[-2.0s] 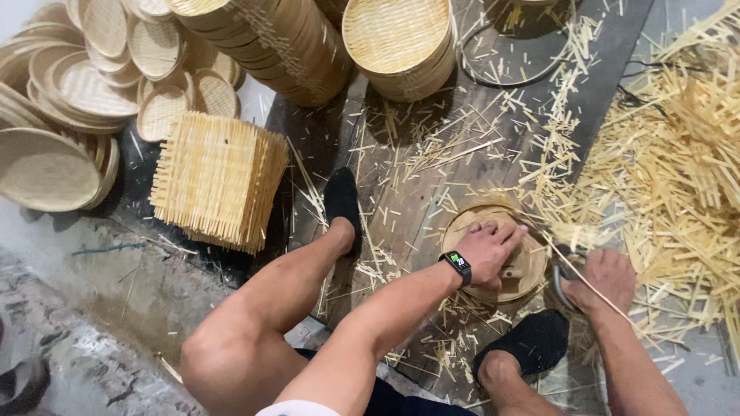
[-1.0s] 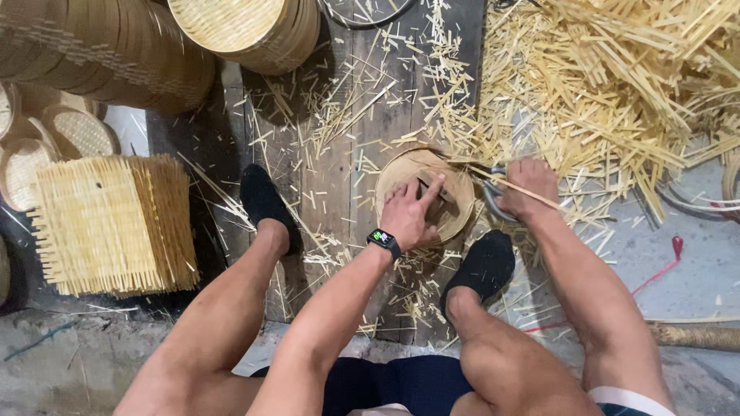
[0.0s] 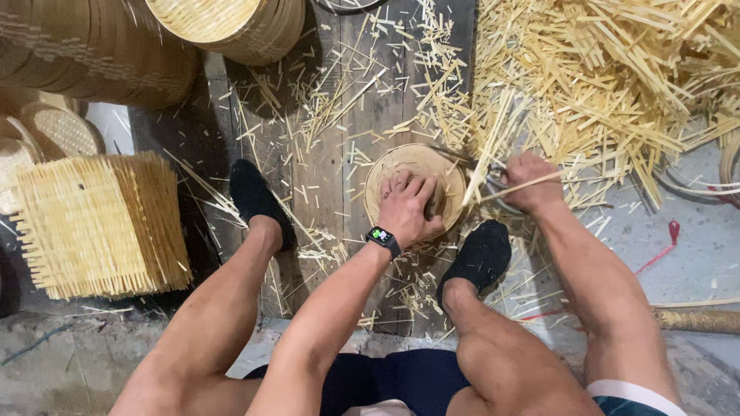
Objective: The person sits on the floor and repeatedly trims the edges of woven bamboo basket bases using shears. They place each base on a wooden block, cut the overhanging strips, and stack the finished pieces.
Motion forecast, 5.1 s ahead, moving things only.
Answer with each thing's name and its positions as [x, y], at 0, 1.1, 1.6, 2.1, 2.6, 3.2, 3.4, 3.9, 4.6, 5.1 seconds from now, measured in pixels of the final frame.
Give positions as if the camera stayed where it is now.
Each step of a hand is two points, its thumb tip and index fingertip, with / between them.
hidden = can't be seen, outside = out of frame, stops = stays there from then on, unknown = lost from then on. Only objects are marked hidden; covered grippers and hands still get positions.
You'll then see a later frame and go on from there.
dark metal shears: [488, 173] [545, 150] stops
round wooden block with handle: [415, 192] [420, 208] [417, 205] [422, 185] [422, 179] [455, 183] [455, 183] [460, 184] [461, 187] [457, 196]
round woven bamboo tray: [415, 192] [428, 203] [421, 201] [426, 186] [424, 179] [449, 173] [451, 172] [457, 170] [458, 174] [448, 181]
left hand: [436, 221]/[431, 178] [431, 159]/[427, 155] [375, 188]/[372, 187] [379, 205]/[383, 207] [394, 215]/[394, 213] [432, 187]/[429, 170] [433, 189]/[430, 169] [435, 174]/[436, 163] [438, 170]/[440, 158] [415, 176]/[422, 160]
right hand: [497, 180]/[515, 178] [462, 192]/[470, 195] [461, 208]/[463, 207] [461, 209]/[457, 210] [450, 208]/[449, 210] [457, 200]/[473, 179] [462, 200]/[475, 177] [466, 200]/[483, 181] [469, 199]/[485, 182] [481, 191]/[456, 191]

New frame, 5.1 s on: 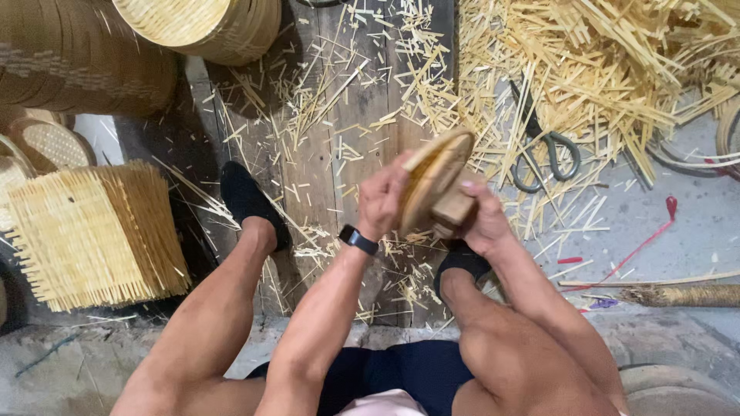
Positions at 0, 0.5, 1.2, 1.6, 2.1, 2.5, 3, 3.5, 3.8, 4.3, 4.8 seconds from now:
round wooden block with handle: [444, 187] [483, 202] [459, 218] [463, 215] [465, 213] [466, 214] [419, 183] [408, 161] [414, 157] hidden hidden
round woven bamboo tray: [425, 176] [379, 160] [375, 160] [376, 155] outside outside [189, 20] stops
woven bamboo mat: [72, 238] [72, 238] [72, 238] [72, 238] [72, 238] [72, 238] [72, 238] [74, 260] [83, 262] [319, 170] [397, 158]
left hand: [398, 169]/[405, 153] [325, 136]/[327, 135] [345, 191]/[341, 195] [354, 206]/[367, 194] [214, 37]/[222, 35] [199, 30]/[203, 26] [368, 170]/[368, 163] [149, 227]/[105, 232] [103, 237]/[108, 240] [356, 226]/[348, 216] [349, 170]/[322, 157]
right hand: [466, 181]/[441, 182] [522, 202]/[494, 182] [489, 225]/[466, 206] [493, 222]/[472, 200] [495, 219]/[475, 203] [497, 217]/[475, 202] [463, 162]/[435, 160] [437, 199]/[434, 203] [458, 203]/[452, 210] [494, 177]/[459, 181] [451, 166]/[451, 158]

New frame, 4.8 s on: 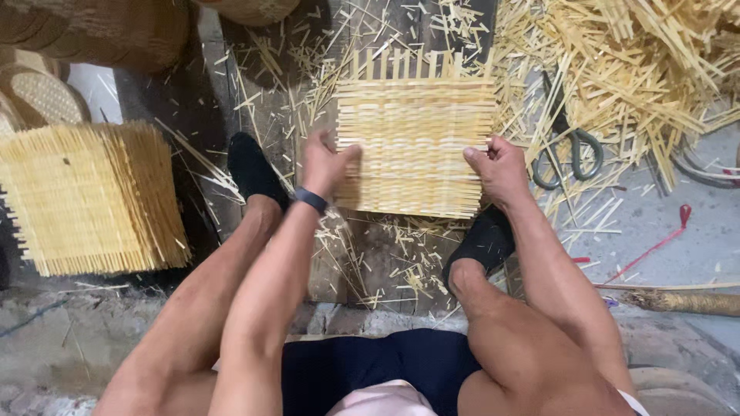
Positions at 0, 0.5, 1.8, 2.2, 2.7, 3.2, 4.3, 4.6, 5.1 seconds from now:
thin bamboo hoop: hidden hidden outside [498, 157] [467, 276] [406, 195] [416, 159] [422, 173] [436, 162]
left hand: [358, 147]/[332, 130] [360, 154]/[351, 153] [434, 28]/[433, 31] [493, 194]/[490, 180] [378, 139]/[392, 163] [324, 136]/[340, 138] [363, 147]/[332, 128] [398, 155]/[402, 111] [477, 125]/[493, 116]
right hand: [466, 153]/[467, 145] [468, 160]/[474, 161] [543, 211]/[539, 207] [610, 129]/[568, 144] [581, 178]/[560, 153] [498, 158]/[514, 129] [472, 146]/[498, 141] [474, 158]/[505, 148] [463, 191]/[487, 181]

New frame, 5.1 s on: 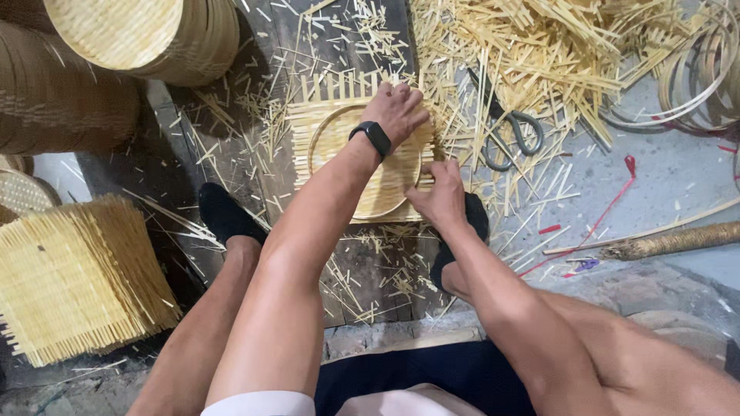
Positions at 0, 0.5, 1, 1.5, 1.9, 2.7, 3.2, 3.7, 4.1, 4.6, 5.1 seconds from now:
woven bamboo mat: [362, 148] [363, 146] [362, 147] [361, 148] [355, 146] [354, 161] [353, 154] [357, 152] [380, 149] [370, 144] [391, 149]
thin bamboo hoop: [364, 161] [365, 158] [359, 162] [359, 157] [356, 154] [358, 167] [357, 164] [360, 161] [382, 160] [376, 156] [385, 167]
left hand: [406, 126]/[418, 116] [410, 125]/[426, 122] [361, 127]/[395, 101] [308, 164]/[300, 160] [304, 161]/[296, 158] [302, 168]/[297, 164] [304, 174]/[298, 159] [310, 176]/[304, 165] [334, 168]/[325, 159] [330, 159]/[323, 152] [359, 111]/[357, 103]
right hand: [407, 186]/[426, 173] [409, 184]/[423, 168] [409, 169]/[429, 157] [411, 144]/[416, 142] [410, 144]/[416, 140] [409, 153]/[413, 142] [407, 141]/[411, 137] [407, 138]/[412, 137] [431, 132]/[435, 130] [430, 133]/[435, 131] [358, 228]/[357, 184]

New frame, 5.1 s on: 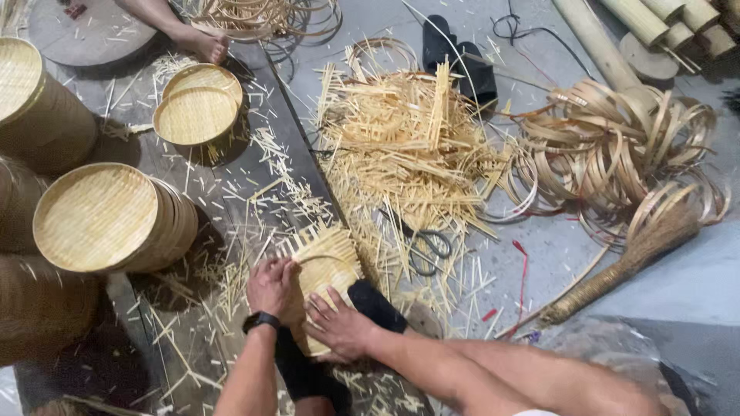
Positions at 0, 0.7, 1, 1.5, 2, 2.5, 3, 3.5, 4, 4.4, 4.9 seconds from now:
round wooden block with handle: hidden hidden hidden hidden hidden hidden hidden [346, 278] [361, 316] [356, 308] [358, 307]
woven bamboo mat: [324, 283] [327, 272] [328, 270] [316, 300] [317, 306] [321, 311] [320, 274] [350, 281] [363, 318] [356, 309] [359, 310]
thin bamboo hoop: [324, 300] [324, 288] [325, 287] [314, 303] [314, 309] [321, 313] [320, 274] hidden hidden hidden hidden
left hand: [291, 263]/[288, 258] [299, 249]/[295, 248] [300, 250]/[294, 250] [292, 258]/[289, 261] [278, 277]/[257, 263] [275, 304]/[280, 315] [286, 272]/[278, 266] [358, 332]/[359, 308] [293, 346]/[291, 338] [247, 340]/[244, 333] [304, 325]/[293, 314]
right hand: [315, 362]/[303, 321] [322, 348]/[312, 313] [319, 345]/[310, 312] [307, 253]/[312, 262] [270, 271]/[281, 272] [269, 288]/[302, 285] [378, 242]/[382, 231] [390, 274]/[387, 247] [368, 348]/[336, 297] [343, 336]/[330, 289] [347, 343]/[336, 291]

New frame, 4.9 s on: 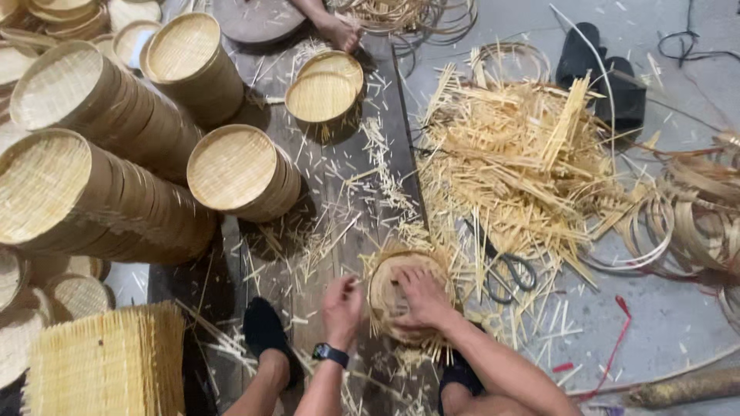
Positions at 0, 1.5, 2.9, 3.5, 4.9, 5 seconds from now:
dark metal shears: [494, 255] [463, 289] [453, 265] [435, 258] [425, 262] [430, 263]
round wooden block with handle: [409, 295] [395, 267] [398, 276] [394, 279] [381, 284] [377, 283]
woven bamboo mat: [409, 297] [395, 264] [396, 274] [393, 277] [381, 283] [377, 282]
left hand: [358, 290]/[352, 278] [417, 278]/[370, 250] [403, 307]/[396, 251] [407, 303]/[393, 257] [399, 303]/[394, 270] [395, 302]/[386, 265]
right hand: [389, 322]/[394, 272] [462, 298]/[472, 293] [462, 276]/[467, 262] [454, 279]/[458, 265] [443, 281]/[449, 271] [445, 283]/[453, 275]

